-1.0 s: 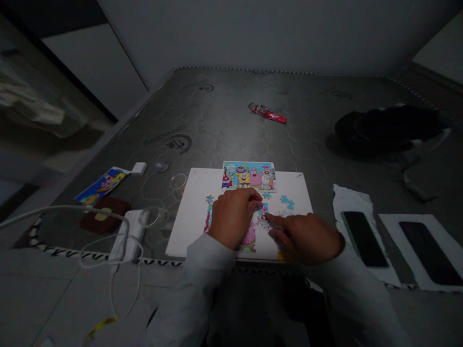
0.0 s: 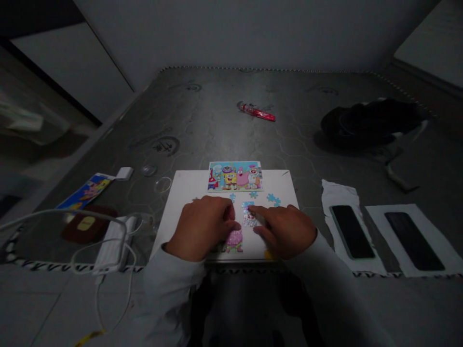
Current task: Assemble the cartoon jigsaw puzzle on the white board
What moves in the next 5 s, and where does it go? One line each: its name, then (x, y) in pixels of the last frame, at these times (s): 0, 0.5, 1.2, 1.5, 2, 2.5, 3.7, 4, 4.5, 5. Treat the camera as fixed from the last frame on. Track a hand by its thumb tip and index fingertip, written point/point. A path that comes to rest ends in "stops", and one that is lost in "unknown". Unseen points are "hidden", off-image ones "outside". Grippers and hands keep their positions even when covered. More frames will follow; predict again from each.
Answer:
left hand: (235, 225)/(228, 220) (237, 233)/(227, 226) (236, 233)/(227, 226) (236, 232)/(226, 226) (209, 222)/(201, 219) (203, 222)/(199, 220) (180, 201)/(187, 201) (195, 202)/(194, 198) (195, 203)/(197, 198) (199, 200)/(203, 198)
right hand: (258, 227)/(250, 207) (251, 222)/(250, 202) (250, 223)/(248, 204) (250, 224)/(249, 203) (276, 213)/(275, 199) (286, 212)/(284, 203) (277, 213)/(273, 209) stops

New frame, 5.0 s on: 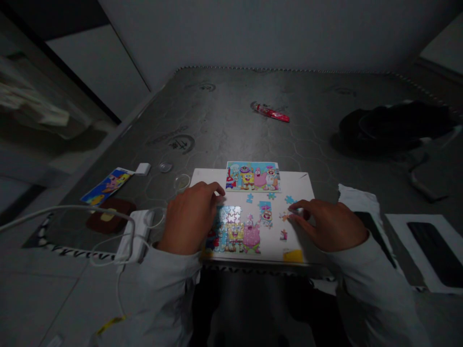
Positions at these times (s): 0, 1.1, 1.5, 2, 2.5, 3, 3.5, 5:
left hand: (219, 198)/(222, 196) (225, 210)/(246, 189) (222, 209)/(241, 189) (226, 209)/(246, 192) (220, 199)/(231, 190) (221, 201)/(230, 194) (227, 202)/(233, 199) (231, 204)/(235, 201)
right hand: (293, 216)/(291, 209) (297, 213)/(292, 208) (306, 211)/(302, 206) (300, 209)/(298, 203) (301, 209)/(301, 204) (302, 215)/(302, 212) (309, 224)/(303, 218) (277, 226)/(268, 208)

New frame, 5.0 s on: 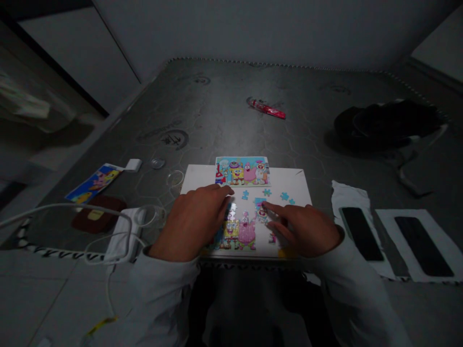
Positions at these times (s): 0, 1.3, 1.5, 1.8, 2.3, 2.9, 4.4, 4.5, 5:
left hand: (226, 201)/(230, 197) (226, 203)/(230, 198) (225, 202)/(230, 198) (229, 200)/(232, 199) (245, 199)/(244, 192) (240, 200)/(245, 195) (238, 200)/(245, 198) (237, 201)/(245, 198) (244, 201)/(244, 201)
right hand: (273, 222)/(264, 204) (270, 223)/(260, 206) (271, 222)/(262, 205) (280, 217)/(275, 203) stops

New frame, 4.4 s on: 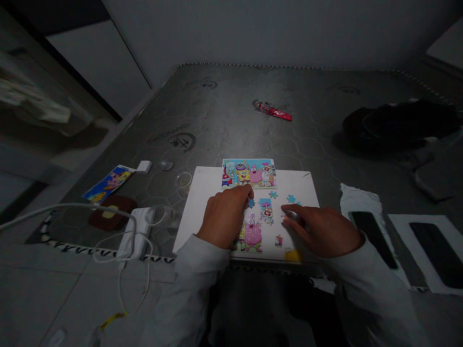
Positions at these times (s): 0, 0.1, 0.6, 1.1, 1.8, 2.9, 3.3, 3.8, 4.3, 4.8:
sky blue knobbed puzzle piece: (251, 203) (251, 203) (252, 202) (250, 198) (255, 199) (242, 209) (243, 211) (248, 207) (247, 217) (243, 212)
left hand: (244, 202)/(251, 200) (243, 203)/(251, 200) (251, 202)/(250, 203) (245, 203)/(251, 194) (257, 206)/(264, 197) (238, 207)/(242, 206) (241, 206)/(251, 201) (242, 207)/(245, 204) (241, 212)/(241, 216) (236, 210)/(239, 209)
right hand: (288, 219)/(283, 209) (287, 220)/(283, 209) (288, 219)/(283, 209) (288, 220)/(283, 210) (280, 218)/(277, 213) (275, 221)/(269, 218) (273, 222)/(267, 218) stops

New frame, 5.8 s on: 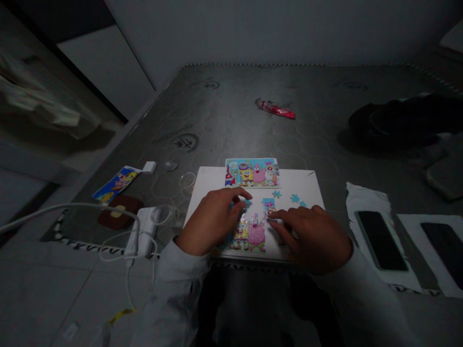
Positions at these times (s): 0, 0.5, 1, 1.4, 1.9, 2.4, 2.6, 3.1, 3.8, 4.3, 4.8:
blue and purple puzzle piece: hidden hidden hidden hidden hidden hidden hidden (228, 197) (231, 197) (249, 202) (248, 210)
sky blue knobbed puzzle piece: (247, 203) (245, 207) (255, 213) (258, 211) (247, 210) stops
left hand: (243, 204)/(250, 198) (244, 209)/(246, 207) (252, 208)/(257, 211) (244, 214)/(239, 211) (246, 221)/(239, 216) (246, 220)/(240, 216) (246, 220)/(239, 216) (220, 199)/(216, 201) (230, 197)/(225, 195) (248, 198)/(249, 199) (245, 208)/(245, 210)
right hand: (274, 223)/(269, 218) (275, 223)/(269, 218) (263, 215)/(262, 217) (263, 210)/(263, 216) (252, 206)/(257, 217) (250, 208)/(258, 213) (253, 205)/(262, 212) (282, 206)/(289, 210) (296, 207)/(300, 209) (264, 213)/(262, 214) (261, 218)/(259, 211)

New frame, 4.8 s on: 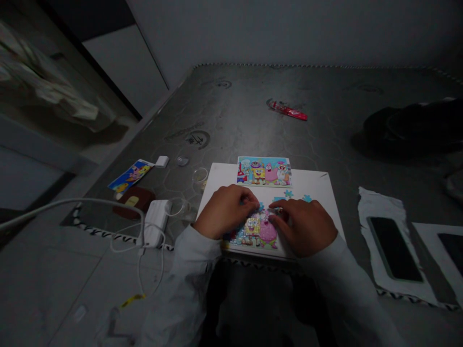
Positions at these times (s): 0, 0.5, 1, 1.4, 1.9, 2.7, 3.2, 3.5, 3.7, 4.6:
left hand: (257, 205)/(257, 207) (258, 209)/(252, 214) (259, 212)/(251, 211) (260, 213)/(252, 212) (259, 212)/(254, 210) (250, 204)/(245, 203) (260, 211)/(249, 208) (269, 219)/(258, 215) (269, 223)/(258, 218) (267, 223)/(258, 218)
right hand: (272, 216)/(270, 209) (268, 221)/(267, 211) (268, 222)/(267, 211) (268, 222)/(265, 210) (268, 221)/(260, 207) (270, 220)/(262, 208) (297, 219)/(292, 205) (285, 221)/(287, 212) (281, 221)/(283, 210) (282, 219)/(283, 210)

